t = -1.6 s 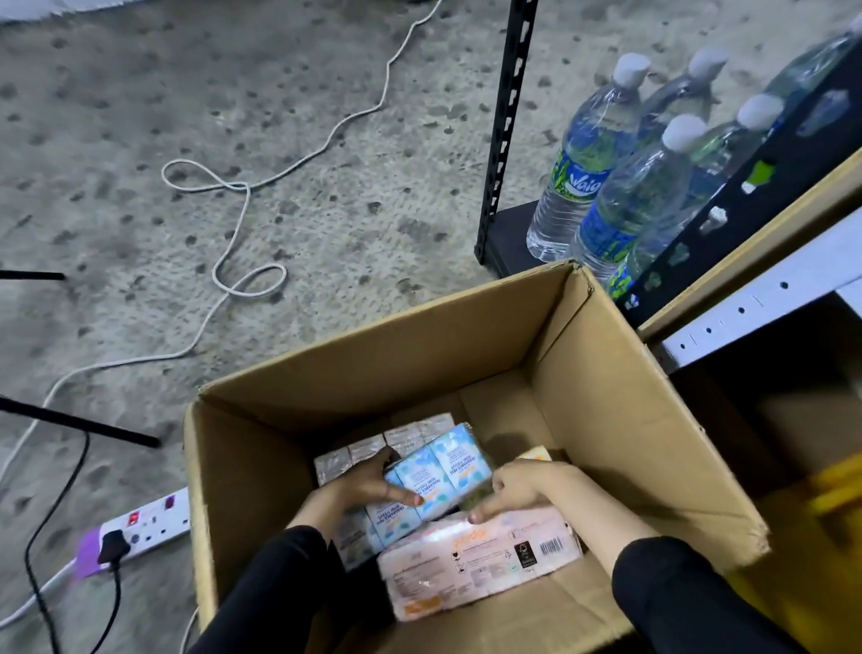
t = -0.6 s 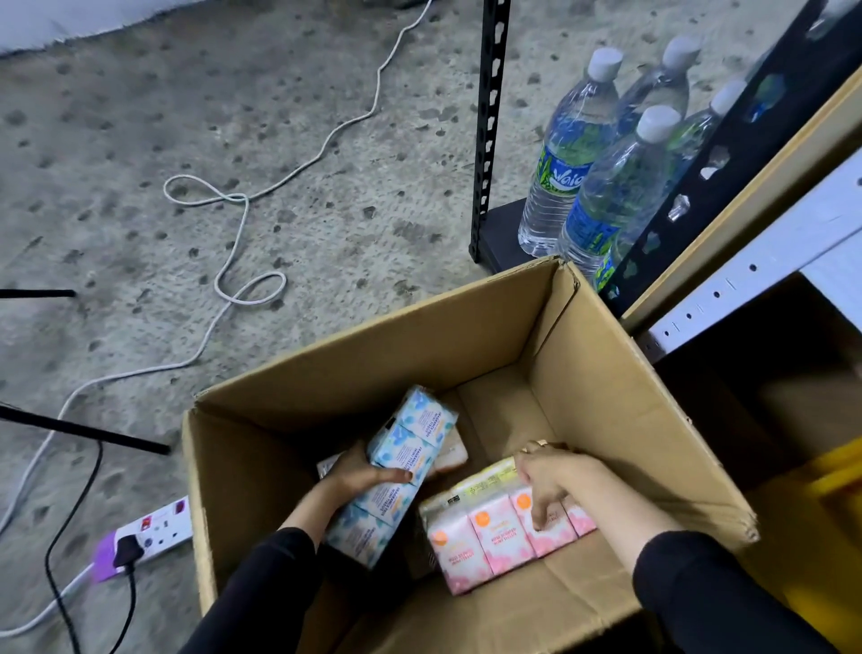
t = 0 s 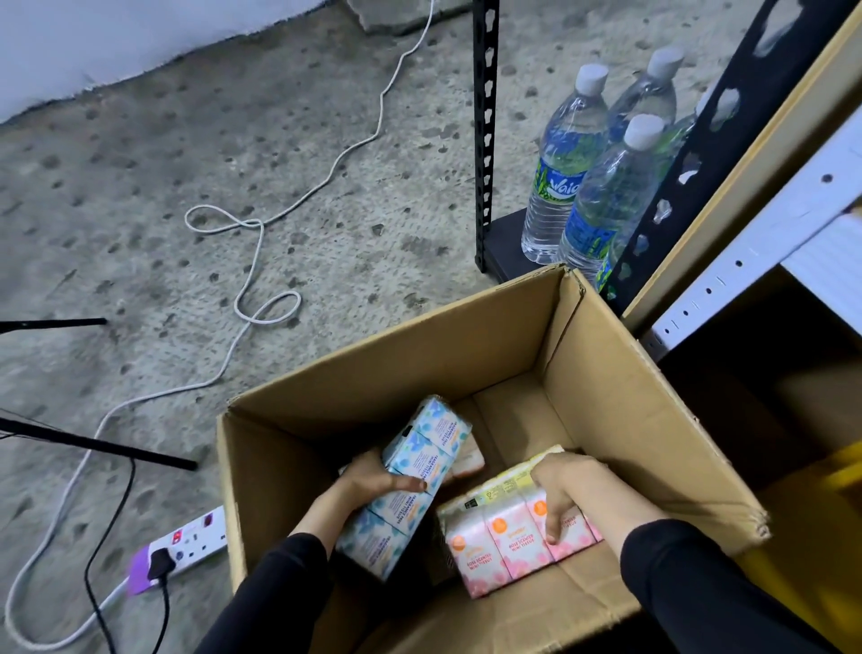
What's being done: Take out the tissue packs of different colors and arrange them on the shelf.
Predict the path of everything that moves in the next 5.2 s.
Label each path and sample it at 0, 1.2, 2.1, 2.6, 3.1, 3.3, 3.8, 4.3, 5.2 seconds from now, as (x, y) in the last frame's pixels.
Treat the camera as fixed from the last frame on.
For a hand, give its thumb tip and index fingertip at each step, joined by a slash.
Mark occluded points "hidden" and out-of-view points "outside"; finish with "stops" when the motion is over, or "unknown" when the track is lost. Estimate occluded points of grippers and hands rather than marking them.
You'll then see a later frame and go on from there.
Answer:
left hand: (430, 488)/(406, 458) outside/(764, 284) unknown

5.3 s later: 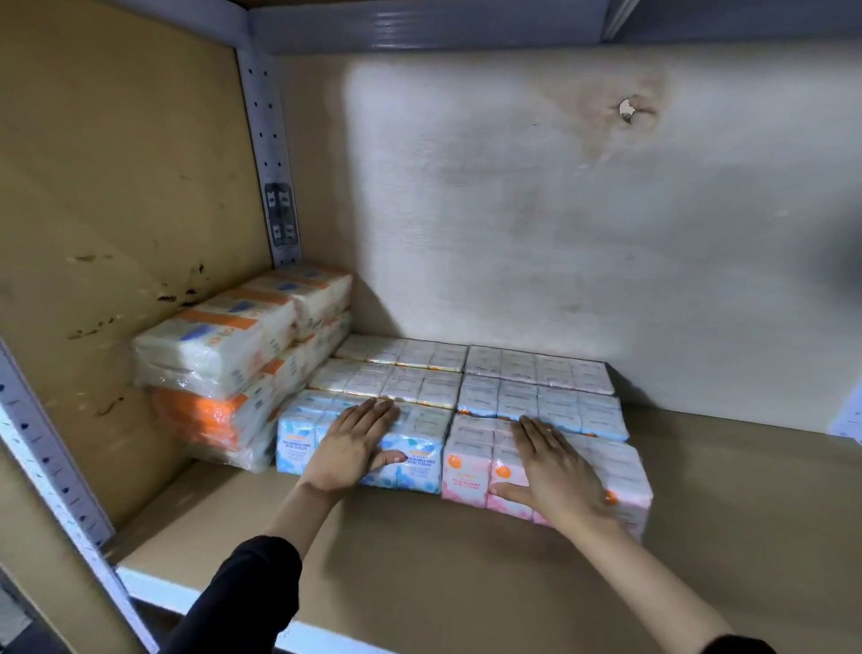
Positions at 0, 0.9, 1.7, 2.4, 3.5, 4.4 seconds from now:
blue tissue multipack: (364, 441) (368, 436) (368, 424) stops
pink tissue multipack: (545, 475) (546, 465) (512, 428) stops
left hand: (412, 437)/(389, 429) (390, 466)/(400, 400) outside outside outside outside
right hand: (491, 540)/(528, 473) (532, 563)/(531, 472) outside outside outside outside

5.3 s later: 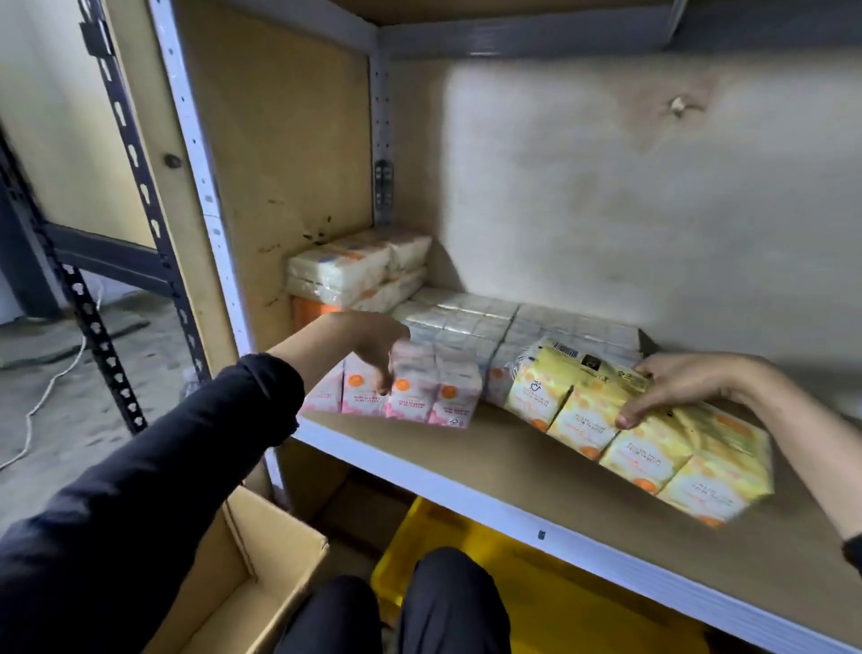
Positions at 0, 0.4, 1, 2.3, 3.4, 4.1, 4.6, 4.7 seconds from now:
pink tissue multipack: (391, 384) (445, 399) (441, 396) (439, 398) (438, 396) (410, 381) stops
yellow tissue multipack: (636, 429) (672, 464) (657, 477) (672, 423) (615, 450) (561, 432) stops
left hand: (387, 390)/(405, 342) (430, 405)/(456, 355) (439, 404)/(449, 357) (441, 400)/(449, 355) (430, 395)/(442, 352) (400, 381)/(416, 341) (449, 346)/(450, 337) (447, 347)/(448, 338)
right hand: (622, 434)/(620, 404) (651, 471)/(659, 454) (594, 436)/(585, 391) (751, 411)/(795, 420) (586, 505)/(603, 444) (532, 495)/(548, 436) (547, 368)/(547, 366) (545, 369)/(542, 366)

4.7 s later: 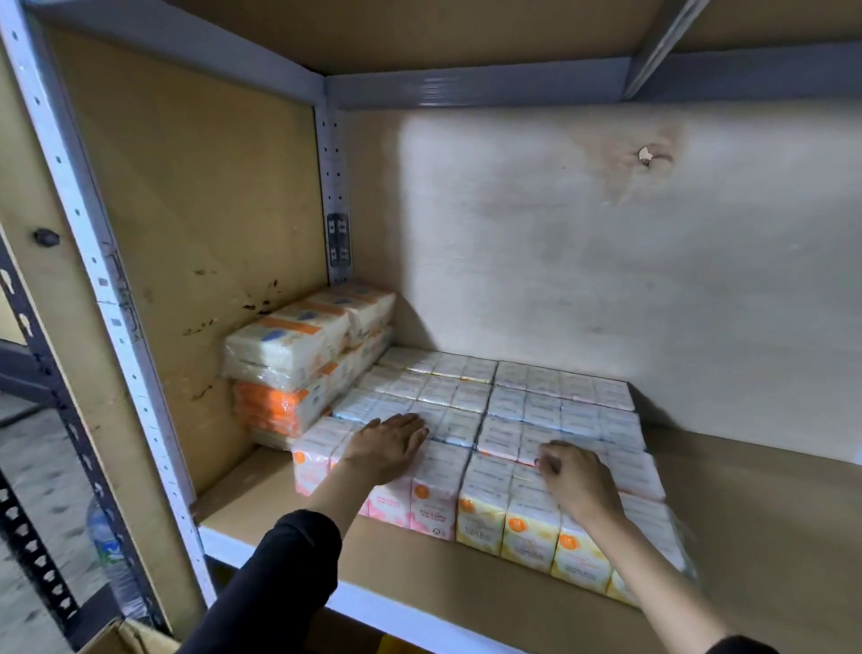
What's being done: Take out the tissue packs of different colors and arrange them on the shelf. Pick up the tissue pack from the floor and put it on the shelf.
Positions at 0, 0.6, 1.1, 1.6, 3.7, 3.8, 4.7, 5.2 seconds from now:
small blue tissue packet: hidden hidden hidden outside outside outside outside (777, 650)
left hand: (424, 430)/(424, 414) (419, 450)/(412, 448) outside outside outside outside outside/(734, 639) outside/(783, 647)
right hand: (541, 450)/(536, 443) (535, 465)/(529, 462) outside outside outside outside outside outside/(830, 645)

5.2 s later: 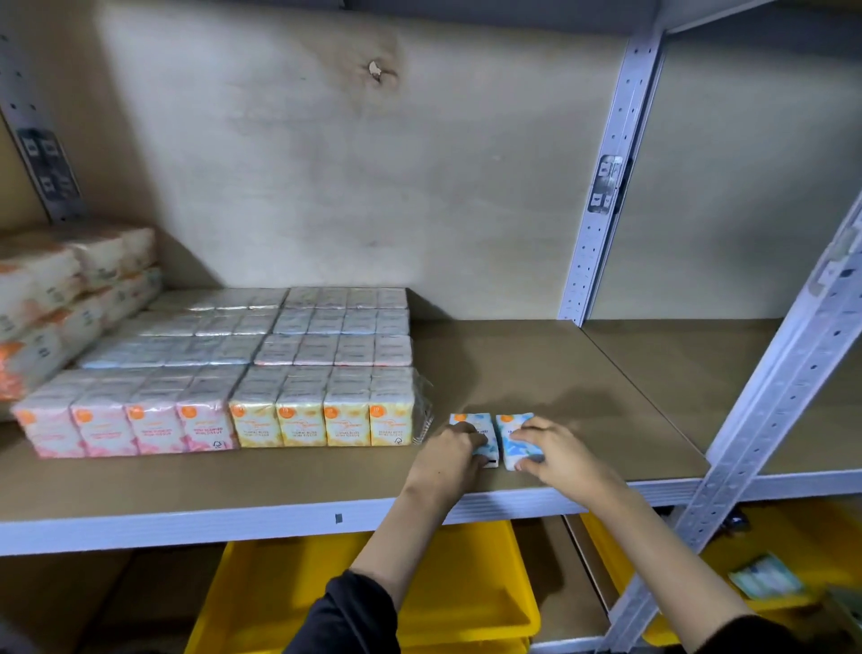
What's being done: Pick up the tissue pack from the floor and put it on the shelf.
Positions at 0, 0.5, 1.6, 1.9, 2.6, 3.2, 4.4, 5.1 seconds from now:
small blue tissue packet: (474, 437) (464, 413) stops
small blue tissue packet: (519, 438) (498, 409) stops
small blue tissue packet: outside outside outside outside outside outside (474, 461) (476, 458)
small blue tissue packet: outside outside outside outside outside outside (522, 456) (519, 455)
left hand: (482, 452)/(483, 436) (469, 428)/(469, 415) outside outside outside outside (461, 443)/(444, 430) (488, 466)/(485, 439)
right hand: (514, 453)/(508, 424) (493, 426)/(488, 402) outside outside outside outside (524, 440)/(542, 443) (519, 463)/(506, 441)

